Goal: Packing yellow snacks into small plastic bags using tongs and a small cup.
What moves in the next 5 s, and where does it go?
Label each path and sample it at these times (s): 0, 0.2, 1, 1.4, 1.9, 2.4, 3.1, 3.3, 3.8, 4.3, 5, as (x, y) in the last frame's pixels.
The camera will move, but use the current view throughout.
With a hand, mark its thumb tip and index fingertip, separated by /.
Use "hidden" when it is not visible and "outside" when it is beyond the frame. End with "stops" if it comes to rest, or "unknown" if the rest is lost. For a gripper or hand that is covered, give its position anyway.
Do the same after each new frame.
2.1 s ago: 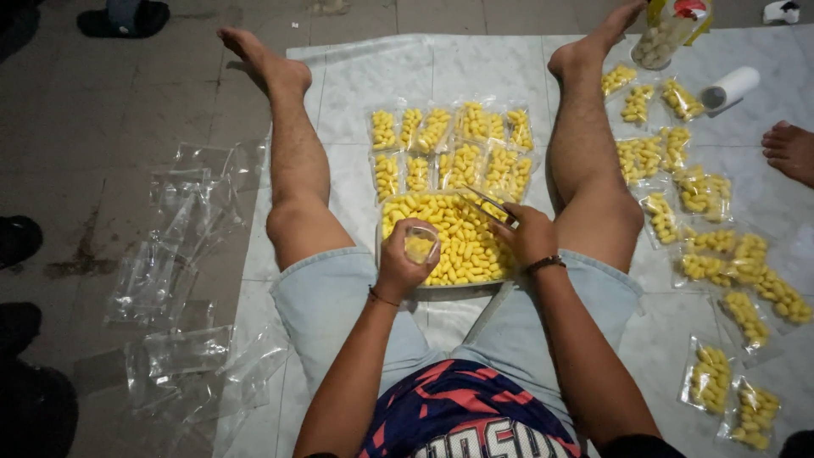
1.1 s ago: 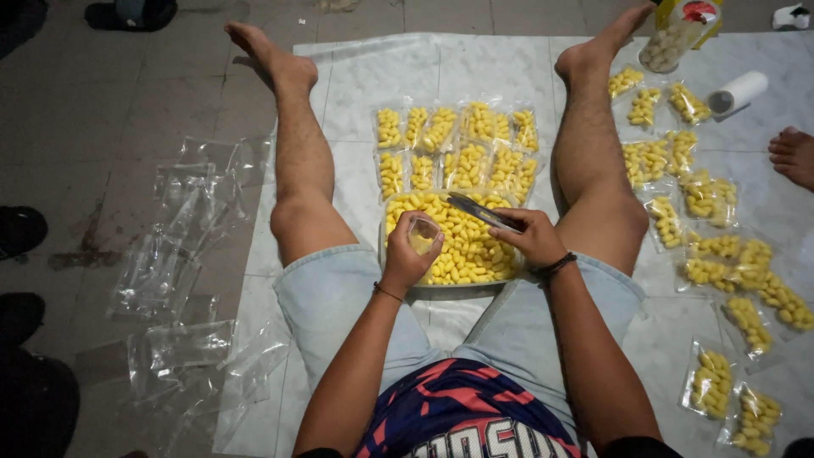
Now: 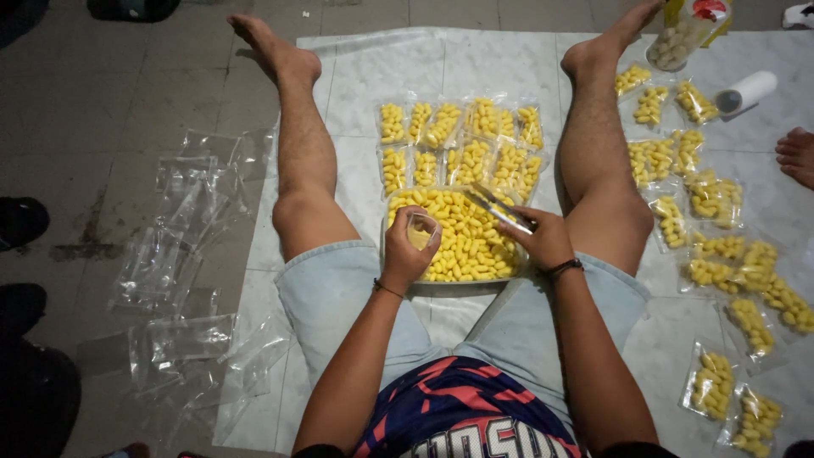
metal tongs with black tips: (501, 210) (491, 221) (490, 220) (478, 233) (492, 213) (480, 211) (472, 233) (485, 217) (489, 218) (493, 213) (480, 214)
small clear plastic bag of yellow snacks: (420, 233) (420, 232) (428, 234) (430, 233) (418, 234) (421, 234) (428, 234) (429, 235) (425, 233) (426, 233) (431, 246)
right hand: (498, 229)/(510, 212) (494, 239)/(505, 222) (499, 238)/(494, 220) (494, 250)/(486, 229) (491, 231)/(502, 215) (485, 227)/(493, 213) (486, 253)/(481, 230) (491, 239)/(492, 216) (493, 233)/(504, 220) (496, 231)/(502, 215) (487, 237)/(490, 219)

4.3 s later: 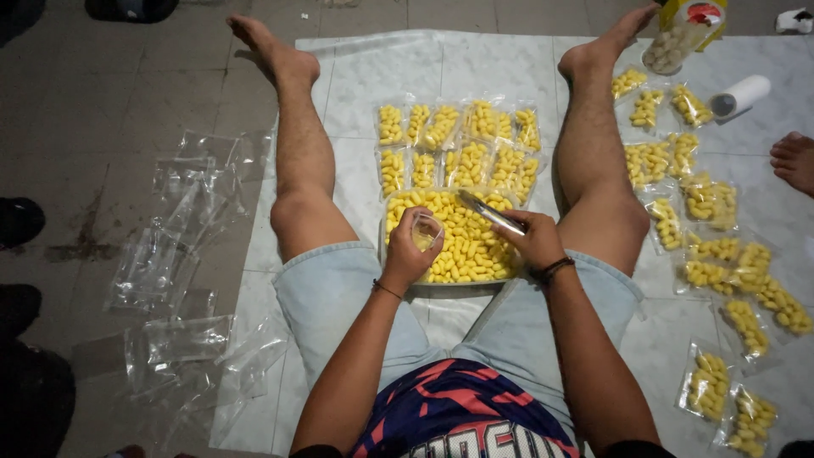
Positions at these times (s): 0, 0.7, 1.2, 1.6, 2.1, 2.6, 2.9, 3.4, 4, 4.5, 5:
metal tongs with black tips: (492, 214) (479, 215) (488, 208) (480, 236) (462, 239) (483, 234) (492, 235) (499, 220) stops
small clear plastic bag of yellow snacks: (425, 233) (430, 246) (422, 226) (438, 237) (442, 257) (462, 268) (464, 263) (465, 243) stops
left hand: (443, 237)/(431, 215) (444, 246)/(434, 220) (436, 223)/(431, 205) (450, 234)/(446, 218) (457, 270)/(445, 242) (474, 304)/(448, 258) (302, 39)/(271, 51) (255, 26)/(253, 49) (279, 19)/(255, 48) (274, 17)/(256, 50) (267, 31)/(256, 55)
right hand: (495, 232)/(501, 216) (486, 237)/(489, 219) (480, 229)/(472, 232) (470, 261)/(480, 252) (460, 276)/(476, 251) (485, 268)/(489, 246) (491, 265)/(493, 249) (491, 250)/(493, 237) stops

